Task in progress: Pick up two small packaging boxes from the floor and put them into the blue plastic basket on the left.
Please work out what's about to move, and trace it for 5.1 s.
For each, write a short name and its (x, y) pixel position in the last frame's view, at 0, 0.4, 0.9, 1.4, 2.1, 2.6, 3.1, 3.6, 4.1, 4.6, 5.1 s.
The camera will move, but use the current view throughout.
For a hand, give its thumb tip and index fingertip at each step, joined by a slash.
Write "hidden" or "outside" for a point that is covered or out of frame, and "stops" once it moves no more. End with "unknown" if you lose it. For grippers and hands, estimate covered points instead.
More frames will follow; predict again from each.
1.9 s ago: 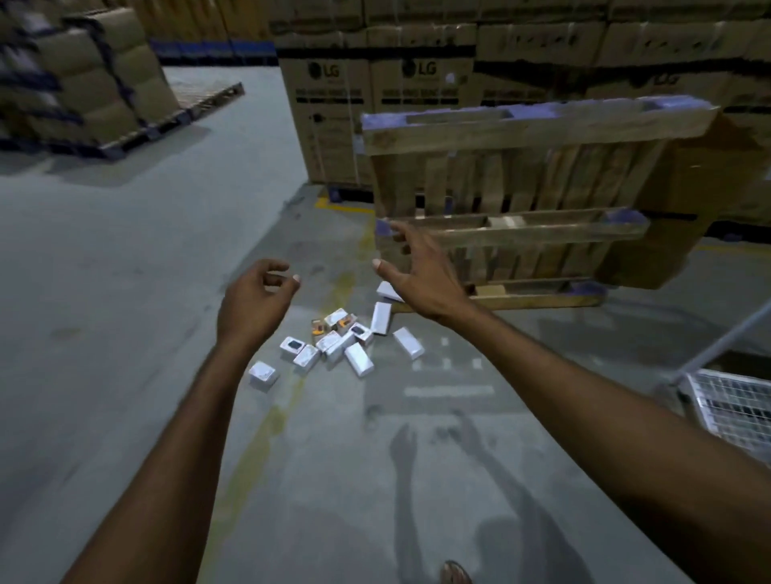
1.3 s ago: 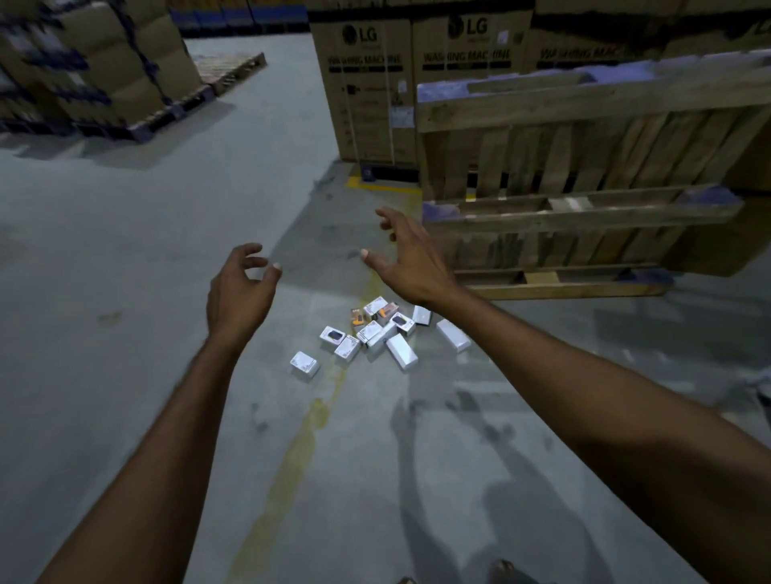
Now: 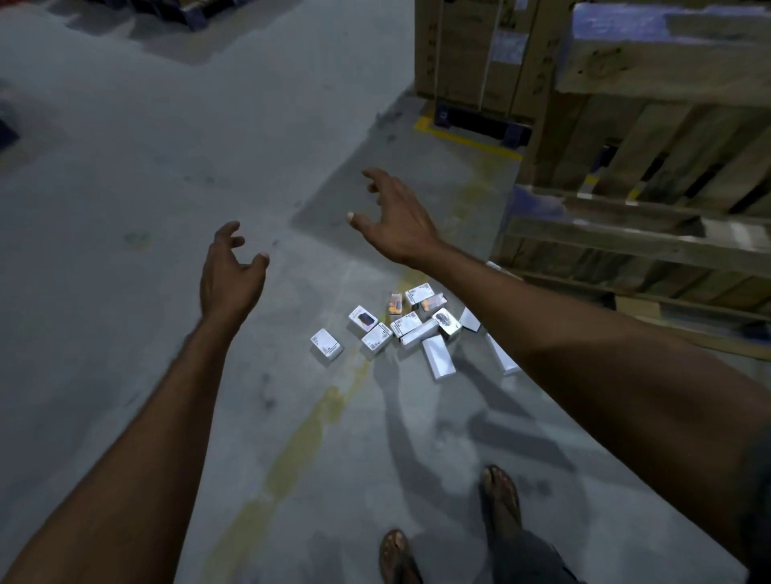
brown and white 65W charger box: (326, 344) (326, 344) (326, 344) (326, 344) (325, 339) (326, 338) (320, 316) (303, 248) (371, 150) (677, 112) outside
white Halley charger box: (363, 319) (363, 319) (363, 319) (363, 319) (360, 316) (358, 317) (360, 290) (368, 217) (471, 129) outside outside
left hand: (266, 255)/(238, 224) (307, 280)/(286, 267) (307, 310)/(292, 302) (327, 333)/(319, 331) (341, 337)/(321, 341) (343, 340)/(320, 340) (335, 315)/(310, 319) (312, 257)/(287, 255) (382, 163)/(352, 154) (720, 151)/(630, 114) outside
right hand: (351, 216)/(367, 174) (371, 230)/(375, 196) (359, 264)/(362, 238) (358, 299)/(359, 279) (362, 326)/(363, 309) (362, 330)/(362, 310) (359, 303)/(366, 282) (372, 219)/(374, 218) (475, 143)/(483, 131) outside outside

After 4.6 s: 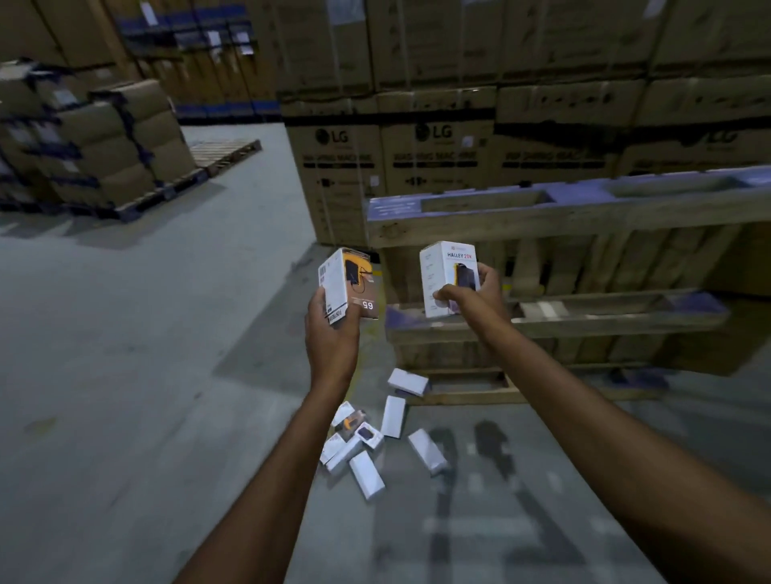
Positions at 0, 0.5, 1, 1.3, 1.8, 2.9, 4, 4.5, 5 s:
brown and white 65W charger box: (347, 284) (592, 292) outside hidden hidden hidden hidden hidden hidden
white Halley charger box: (449, 277) outside hidden hidden hidden hidden hidden hidden hidden
left hand: (355, 304)/(329, 287) (609, 326)/(557, 286) outside unknown
right hand: (436, 294)/(466, 270) (766, 373)/outside unknown

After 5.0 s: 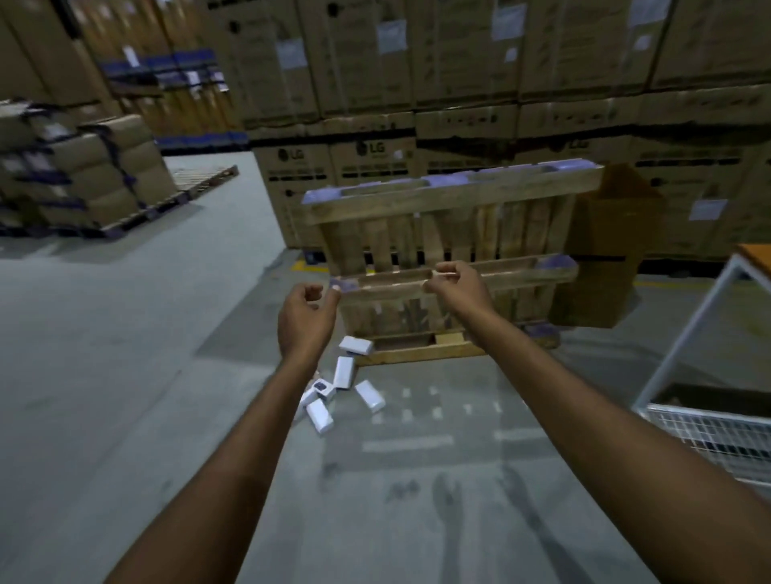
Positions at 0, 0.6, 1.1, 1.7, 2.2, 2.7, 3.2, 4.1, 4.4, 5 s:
left hand: (335, 286)/(325, 293) (234, 296)/(224, 293) (186, 286)/(178, 284) (176, 276)/(170, 277) (211, 300)/(207, 299) (246, 342)/(239, 339) (275, 350)/(270, 351) (293, 384)/(283, 384) (292, 388)/(280, 384) (283, 379)/(271, 377)
right hand: (424, 285)/(436, 271) (292, 275)/(302, 265) (237, 269)/(247, 261) (221, 266)/(232, 260) (255, 286)/(261, 281) (271, 313)/(275, 307) (291, 337)/(292, 331) (298, 380)/(295, 369) (299, 383)/(296, 372) (300, 371)/(294, 359)

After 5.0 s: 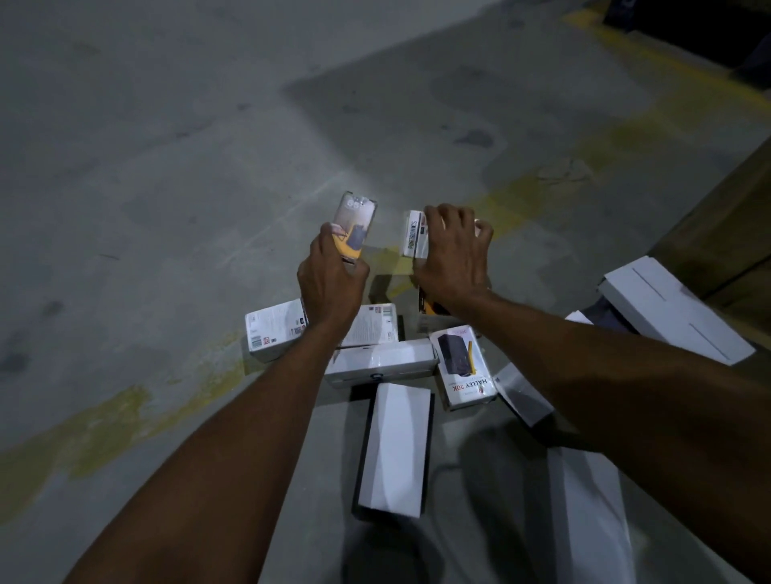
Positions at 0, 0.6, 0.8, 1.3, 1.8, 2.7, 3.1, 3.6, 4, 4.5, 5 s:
brown and white 65W charger box: (352, 226) outside hidden hidden hidden hidden hidden hidden hidden hidden hidden
brown and white 65W charger box: (434, 235) outside hidden hidden hidden hidden hidden hidden hidden hidden hidden
left hand: (362, 261)/(333, 230) outside unknown
right hand: (422, 266)/(429, 219) outside unknown

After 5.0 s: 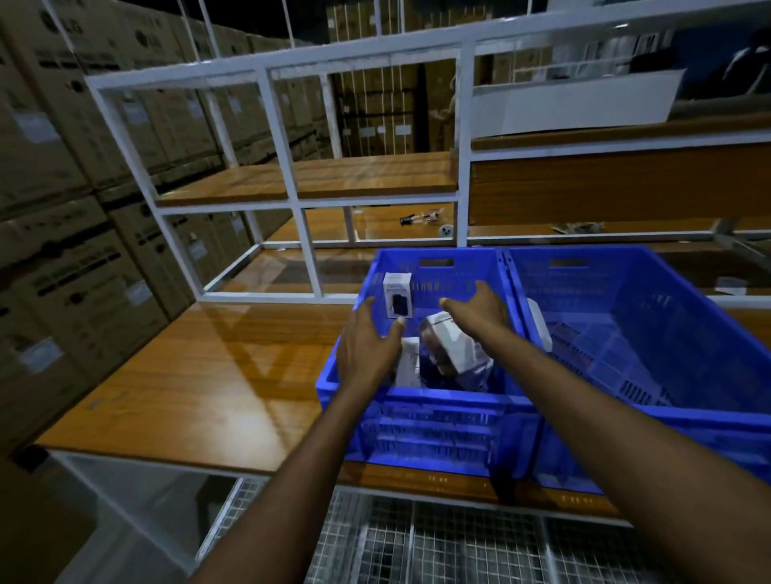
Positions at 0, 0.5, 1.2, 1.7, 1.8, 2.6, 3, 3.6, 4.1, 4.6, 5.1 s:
left hand: (400, 318)/(370, 298) (340, 345)/(319, 327) outside unknown
right hand: (439, 297)/(473, 285) (412, 295)/(424, 274) outside/(84, 550) unknown

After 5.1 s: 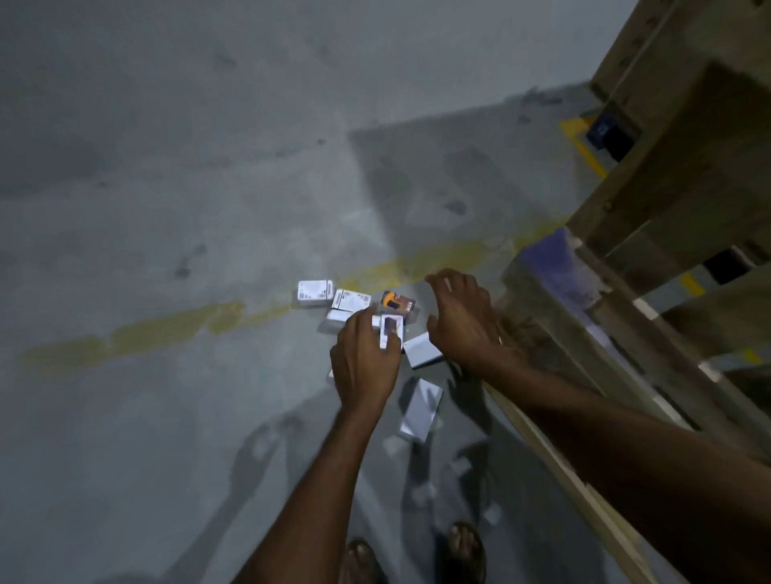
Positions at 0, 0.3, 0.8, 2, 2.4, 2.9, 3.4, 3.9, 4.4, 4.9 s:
white Halley charger box: (390, 331) (390, 331) (393, 328) (389, 301) (354, 268) (311, 141) outside hidden hidden hidden
brown and white 65W charger box: (399, 303) (399, 303) (395, 301) (401, 268) (387, 230) (398, 86) outside hidden hidden hidden
left hand: (389, 331)/(376, 314) (399, 328)/(388, 318) (400, 328)/(390, 322) (404, 322)/(391, 308) (375, 290)/(359, 277) (341, 163)/(280, 119) outside unknown
right hand: (430, 320)/(430, 282) (417, 327)/(413, 295) (406, 324)/(405, 297) (417, 298)/(415, 274) (398, 264)/(410, 236) (397, 129)/(436, 79) unknown

